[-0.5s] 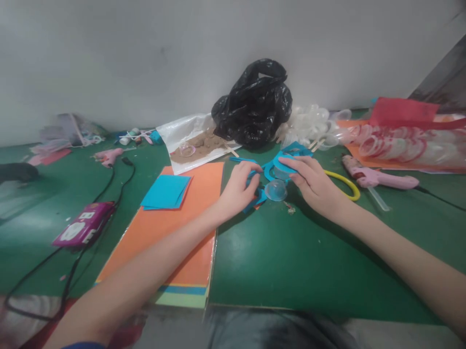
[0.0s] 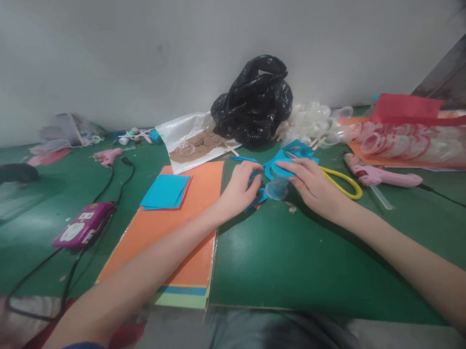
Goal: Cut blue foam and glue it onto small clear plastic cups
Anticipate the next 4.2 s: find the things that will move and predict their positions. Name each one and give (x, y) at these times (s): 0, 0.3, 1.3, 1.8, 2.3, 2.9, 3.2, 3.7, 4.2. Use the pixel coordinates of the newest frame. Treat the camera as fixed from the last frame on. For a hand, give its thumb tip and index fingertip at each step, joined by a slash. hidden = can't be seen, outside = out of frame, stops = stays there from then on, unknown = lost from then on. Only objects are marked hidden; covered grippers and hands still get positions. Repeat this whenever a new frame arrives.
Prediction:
left hand: (259, 177)/(264, 174) (260, 178)/(264, 173) (261, 179)/(265, 174) (261, 180)/(265, 175) (257, 182)/(269, 165) (261, 186)/(277, 179) (263, 189)/(278, 181) stops
right hand: (289, 179)/(275, 165) (287, 180)/(273, 168) (287, 182)/(274, 170) (287, 183)/(274, 171) (294, 183)/(283, 163) (307, 180)/(292, 182) stops

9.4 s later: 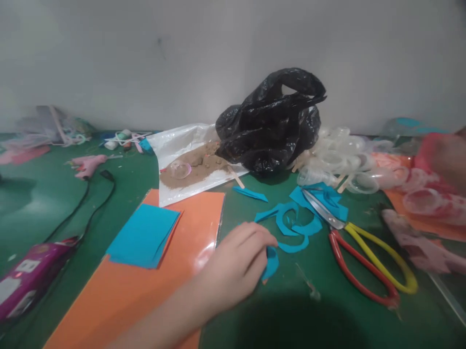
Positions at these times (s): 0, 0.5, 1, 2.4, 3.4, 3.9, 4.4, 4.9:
clear plastic cup: hidden hidden hidden (289, 225) (321, 279) (320, 289) (370, 216) (372, 218)
blue foam square sheet: (143, 235) (143, 235) (143, 235) (143, 235) (143, 235) (147, 229) (147, 225) (160, 225)
left hand: (263, 248)/(276, 252) (270, 221)/(277, 216) (352, 188)/(361, 182) (287, 233)/(276, 236) (240, 229)/(243, 216) (173, 229)/(171, 215) (164, 225)/(170, 212) (152, 222)/(155, 201)

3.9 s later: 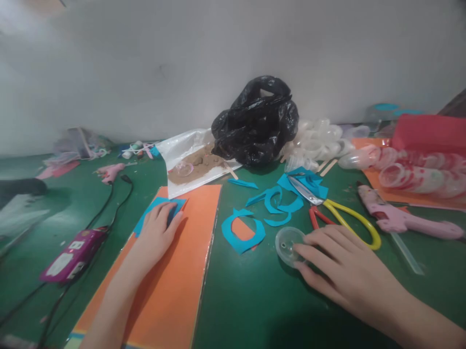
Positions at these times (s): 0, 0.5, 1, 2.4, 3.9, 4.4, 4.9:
clear plastic cup: (291, 246) (338, 190) (341, 192) (347, 196) stops
blue foam square sheet: (158, 215) (158, 211) (168, 211) (284, 236) (302, 207) (288, 215) (269, 216)
left hand: (179, 215)/(177, 207) (171, 211)/(176, 203) (161, 209)/(163, 195) (279, 205)/(274, 188) (272, 206)/(271, 196) (266, 197)/(254, 178) unknown
right hand: (300, 256)/(296, 254) (343, 205)/(342, 202) (342, 195)/(349, 186) (272, 231)/(265, 211) (324, 184)/(292, 186) (315, 194)/(288, 190) (295, 224)/(286, 219)

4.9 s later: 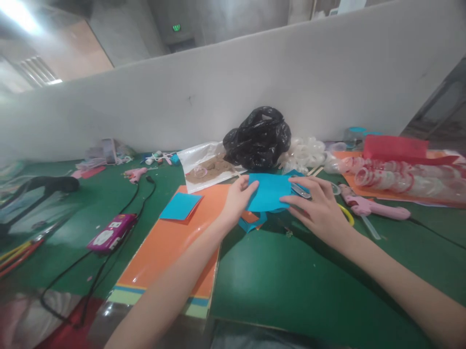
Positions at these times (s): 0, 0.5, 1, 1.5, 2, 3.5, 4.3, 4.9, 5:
blue foam square sheet: (269, 192) (276, 204) (280, 212) (280, 213) (280, 215) (282, 213) (281, 213) (274, 191) (274, 189)
right hand: (288, 204)/(282, 201) (285, 204)/(283, 204) (285, 201)/(285, 194) (283, 202)/(289, 214) (284, 201)/(287, 212) (285, 200)/(292, 212) (284, 200)/(292, 212) (302, 185)/(289, 195) unknown

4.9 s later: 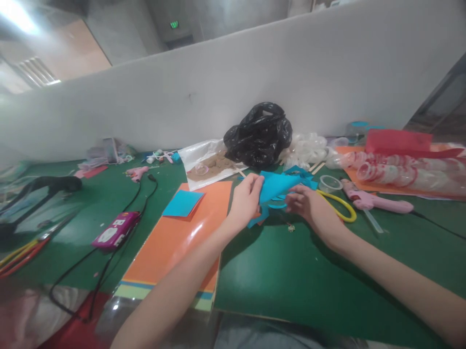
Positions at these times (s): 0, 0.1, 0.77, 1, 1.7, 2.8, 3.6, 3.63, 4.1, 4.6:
blue foam square sheet: (276, 186) (276, 185) (294, 195) (291, 192) (280, 190) (283, 190) (313, 165) (312, 166) (299, 175) (300, 175)
left hand: (263, 177)/(261, 189) (264, 176)/(263, 188) (278, 188)/(275, 200) (275, 185)/(271, 195) (266, 181)/(262, 191) (269, 182)/(266, 193) (287, 197)/(284, 195) (288, 196)/(284, 194) (289, 195)/(285, 208) (292, 196)/(290, 211)

